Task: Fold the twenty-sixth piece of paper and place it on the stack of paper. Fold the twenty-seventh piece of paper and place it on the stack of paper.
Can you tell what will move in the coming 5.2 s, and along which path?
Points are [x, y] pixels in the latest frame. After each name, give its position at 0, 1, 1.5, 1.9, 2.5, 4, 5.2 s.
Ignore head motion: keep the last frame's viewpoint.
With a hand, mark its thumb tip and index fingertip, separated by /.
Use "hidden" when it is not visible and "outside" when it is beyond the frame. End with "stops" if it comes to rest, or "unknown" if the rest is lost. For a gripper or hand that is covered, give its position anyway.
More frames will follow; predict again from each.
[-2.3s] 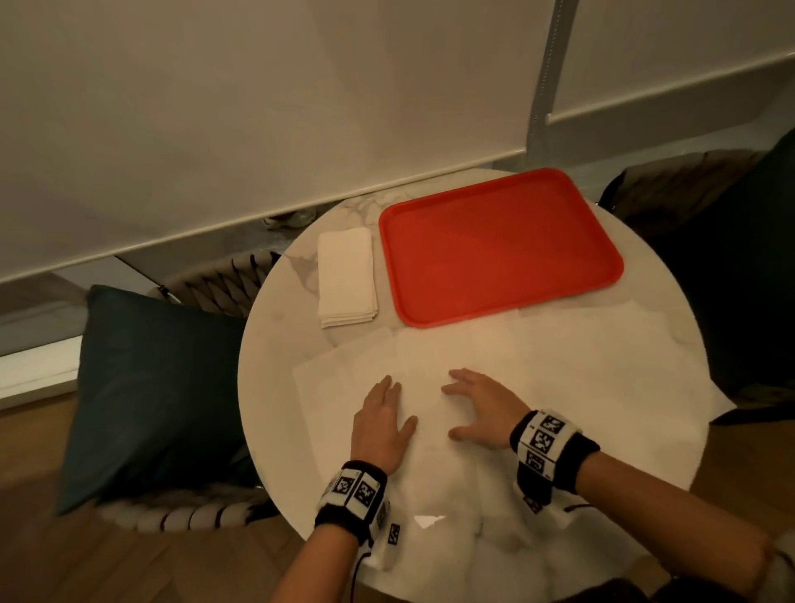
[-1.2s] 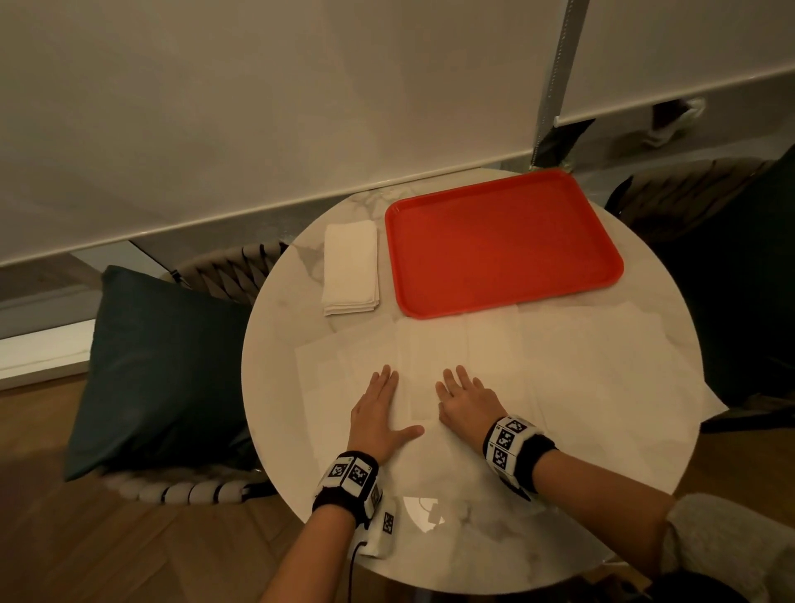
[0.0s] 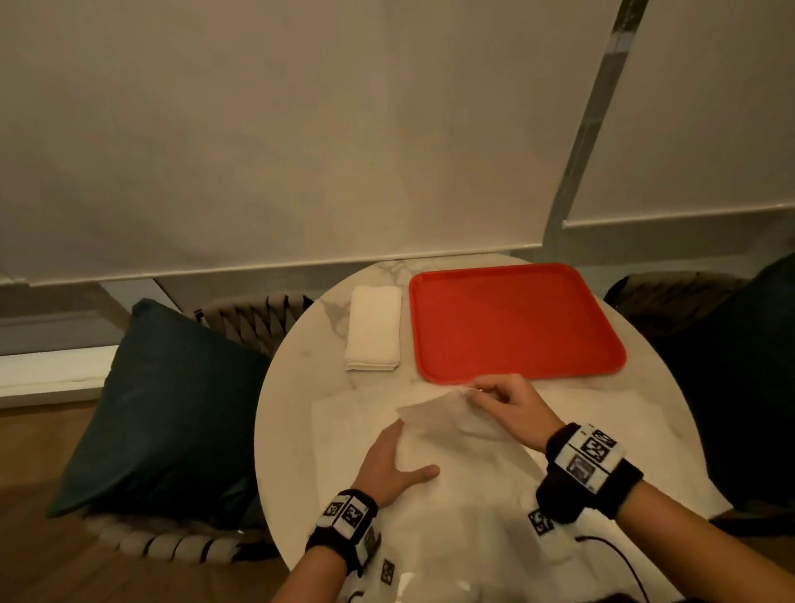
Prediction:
white paper sheet: [462, 429] [411, 408] [397, 409] [368, 306] [371, 312] stops
white paper sheet: hidden hidden hidden hidden hidden [386, 437] [375, 423]
left hand: [436, 465]/[408, 417] [355, 406]/[365, 395] [375, 414]/[388, 383] [369, 343]/[362, 314] [365, 343]/[361, 319] [369, 409]/[355, 396] [342, 392]/[341, 377]
right hand: [464, 392]/[458, 407] [478, 379]/[473, 377] [432, 362]/[431, 339] [391, 316]/[411, 299] [382, 333]/[384, 311] [419, 462]/[416, 424] [377, 416]/[374, 396]

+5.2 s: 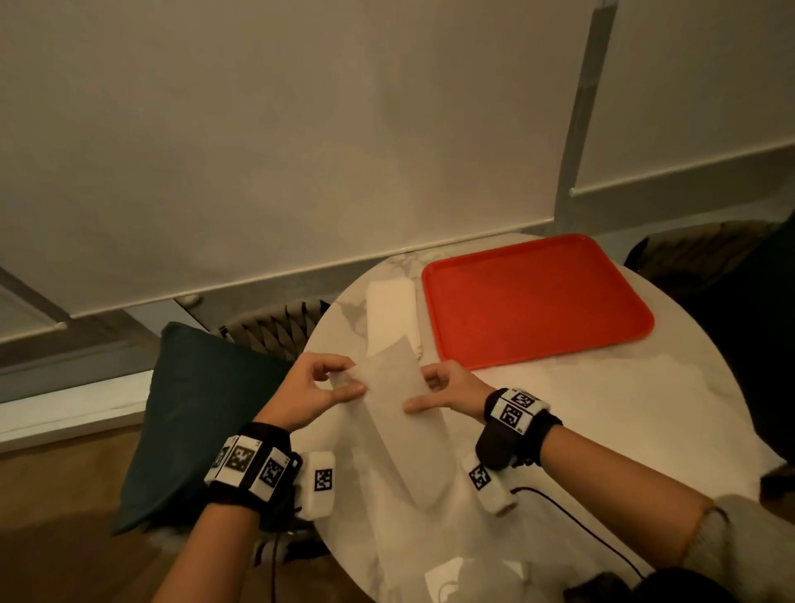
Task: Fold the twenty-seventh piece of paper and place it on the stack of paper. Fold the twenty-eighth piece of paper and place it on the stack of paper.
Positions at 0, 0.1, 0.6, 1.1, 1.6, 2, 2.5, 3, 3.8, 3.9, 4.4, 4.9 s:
white paper sheet: [404, 416] [402, 408] [395, 397] [386, 397] [391, 312] stops
white paper sheet: hidden hidden hidden hidden hidden hidden [488, 433] [488, 433] [502, 378] [494, 366] [470, 392] [474, 404]
left hand: [367, 390]/[365, 375] [367, 386]/[357, 366] [369, 391]/[369, 380] [371, 388]/[379, 376] [377, 319]/[371, 287] [382, 330]/[377, 312] [436, 382]/[434, 364] [542, 481]/[534, 429] [498, 405]/[511, 395] [482, 394]/[490, 380] [433, 413]/[425, 398] [469, 407]/[457, 410]
right hand: [405, 409]/[399, 390] [408, 398]/[407, 387] [384, 378]/[379, 367] [396, 372]/[422, 330] [402, 319]/[399, 295] [402, 329]/[408, 307] [485, 352]/[481, 339] [600, 446]/[589, 412] [581, 418]/[581, 394] [560, 418]/[558, 391] [525, 399]/[518, 381] [480, 379]/[482, 382]

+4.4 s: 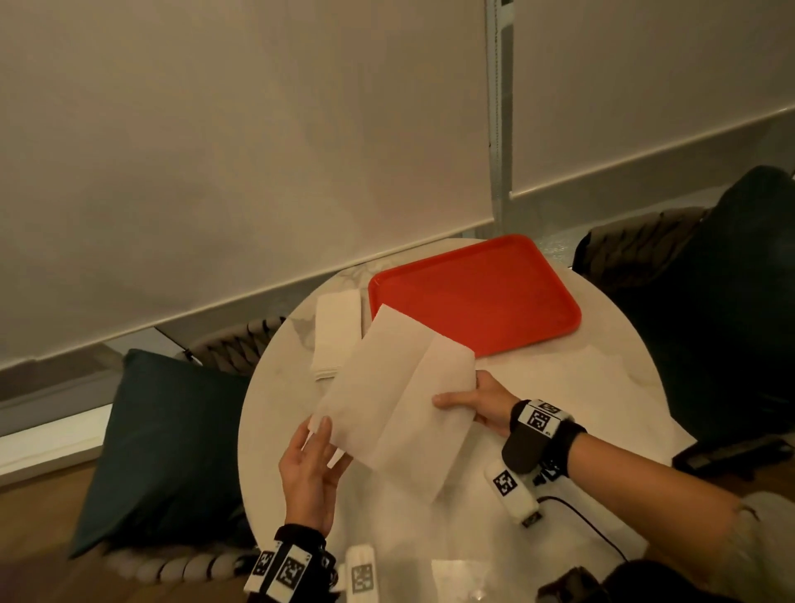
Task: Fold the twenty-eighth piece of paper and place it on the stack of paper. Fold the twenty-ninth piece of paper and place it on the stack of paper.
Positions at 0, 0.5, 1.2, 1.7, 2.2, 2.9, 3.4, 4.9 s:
white paper sheet: [400, 398] [403, 410] [357, 371] [342, 330] [342, 334] [337, 326] stops
white paper sheet: hidden hidden hidden hidden hidden [533, 425] [533, 425] [517, 317]
left hand: [330, 422]/[330, 409] [376, 414]/[363, 417] [315, 354]/[308, 337] [321, 334]/[318, 311] [327, 342]/[321, 321] [476, 452]/[472, 413] [483, 469]/[474, 415] [456, 332]/[478, 340]
right hand: [432, 402]/[433, 384] [394, 386]/[399, 388] [347, 341]/[351, 336] [342, 320]/[339, 304] [346, 340]/[351, 311] [522, 437]/[534, 402] [518, 474]/[544, 407] [547, 293]/[536, 282]

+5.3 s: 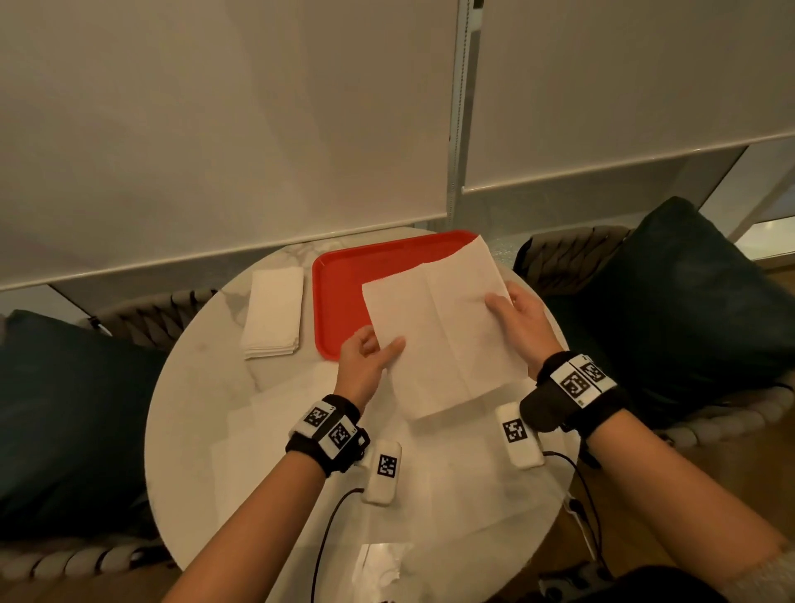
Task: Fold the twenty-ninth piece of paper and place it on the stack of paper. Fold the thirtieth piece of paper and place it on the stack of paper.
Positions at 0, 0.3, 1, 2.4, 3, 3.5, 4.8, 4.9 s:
white paper sheet: [445, 327] [421, 304] [325, 363] [252, 333] [256, 299] [257, 302] [273, 310] [273, 310]
left hand: [403, 339]/[393, 326] [418, 318]/[412, 306] [272, 354]/[286, 347] [230, 330]/[239, 319] [242, 296]/[218, 281] [243, 287]/[249, 275] [312, 362]/[307, 340] [341, 389]/[337, 367]
right hand: [488, 291]/[480, 284] [425, 317]/[426, 321] [362, 337]/[366, 334] [261, 311]/[278, 300] [261, 292]/[264, 291] [266, 296]/[265, 280] [377, 341]/[379, 323] [404, 363]/[403, 347]

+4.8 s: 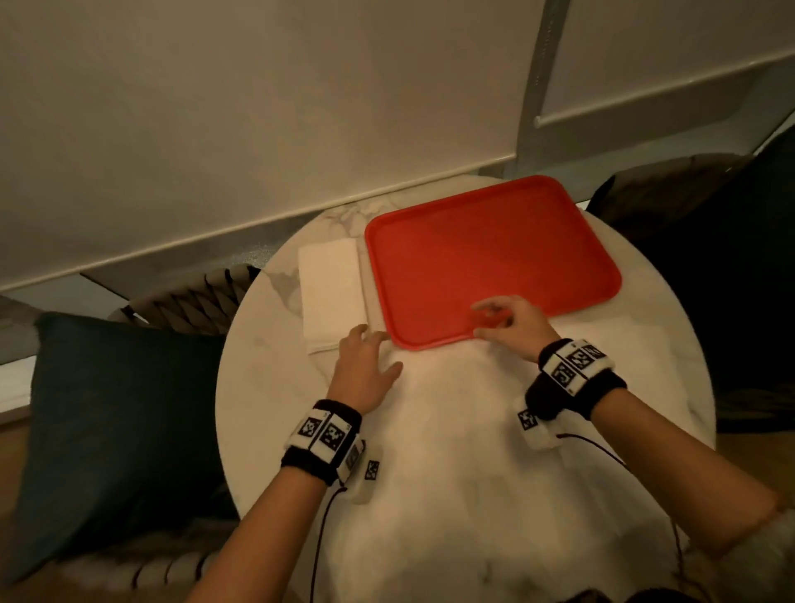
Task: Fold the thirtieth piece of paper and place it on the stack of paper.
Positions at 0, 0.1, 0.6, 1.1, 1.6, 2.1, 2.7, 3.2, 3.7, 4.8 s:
white paper sheet: [509, 404] [509, 404] [509, 404] [546, 387] [580, 330] [520, 363] [418, 341] [343, 312] [337, 290] [330, 290]
left hand: [399, 363]/[386, 334] [438, 393]/[425, 364] [535, 441]/[517, 388] [540, 433]/[514, 386] [560, 366]/[552, 352] [508, 372]/[518, 365] [365, 384]/[410, 360] [314, 327]/[305, 317] [320, 294]/[310, 273] [499, 433]/[492, 404]
right hand: [473, 333]/[471, 309] [509, 358]/[504, 338] [552, 464]/[561, 391] [594, 393]/[571, 380] [715, 329]/[698, 310] [595, 386]/[570, 366] [397, 388]/[408, 384] [332, 281]/[337, 273] [344, 280]/[340, 258] [556, 425]/[553, 402]

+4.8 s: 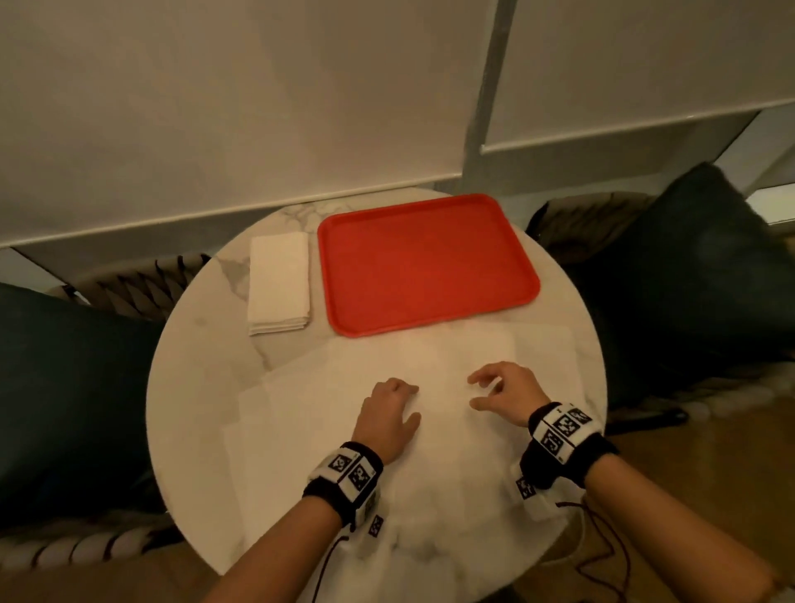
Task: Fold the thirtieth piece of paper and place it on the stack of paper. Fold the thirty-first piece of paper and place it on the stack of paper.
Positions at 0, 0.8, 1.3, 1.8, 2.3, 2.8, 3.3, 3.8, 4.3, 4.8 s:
white paper sheet: [460, 392] [460, 392] [516, 406] [438, 370] [390, 376] [322, 358] [311, 328] [282, 276] stops
left hand: [419, 410]/[416, 385] [471, 383]/[456, 374] [519, 376]/[510, 373] [404, 354]/[404, 322] [343, 376]/[360, 368] [289, 337]/[320, 335] [257, 309]/[250, 295] [250, 259]/[252, 251] [264, 287]/[265, 259] [341, 353]/[347, 328]
right hand: [469, 403]/[469, 384] [496, 433]/[495, 403] [571, 340]/[551, 336] [454, 367]/[442, 355] [392, 349]/[392, 340] [292, 341]/[301, 325] [298, 287]/[291, 277] [287, 264]/[288, 229] [291, 287]/[298, 261] [408, 317]/[409, 292]

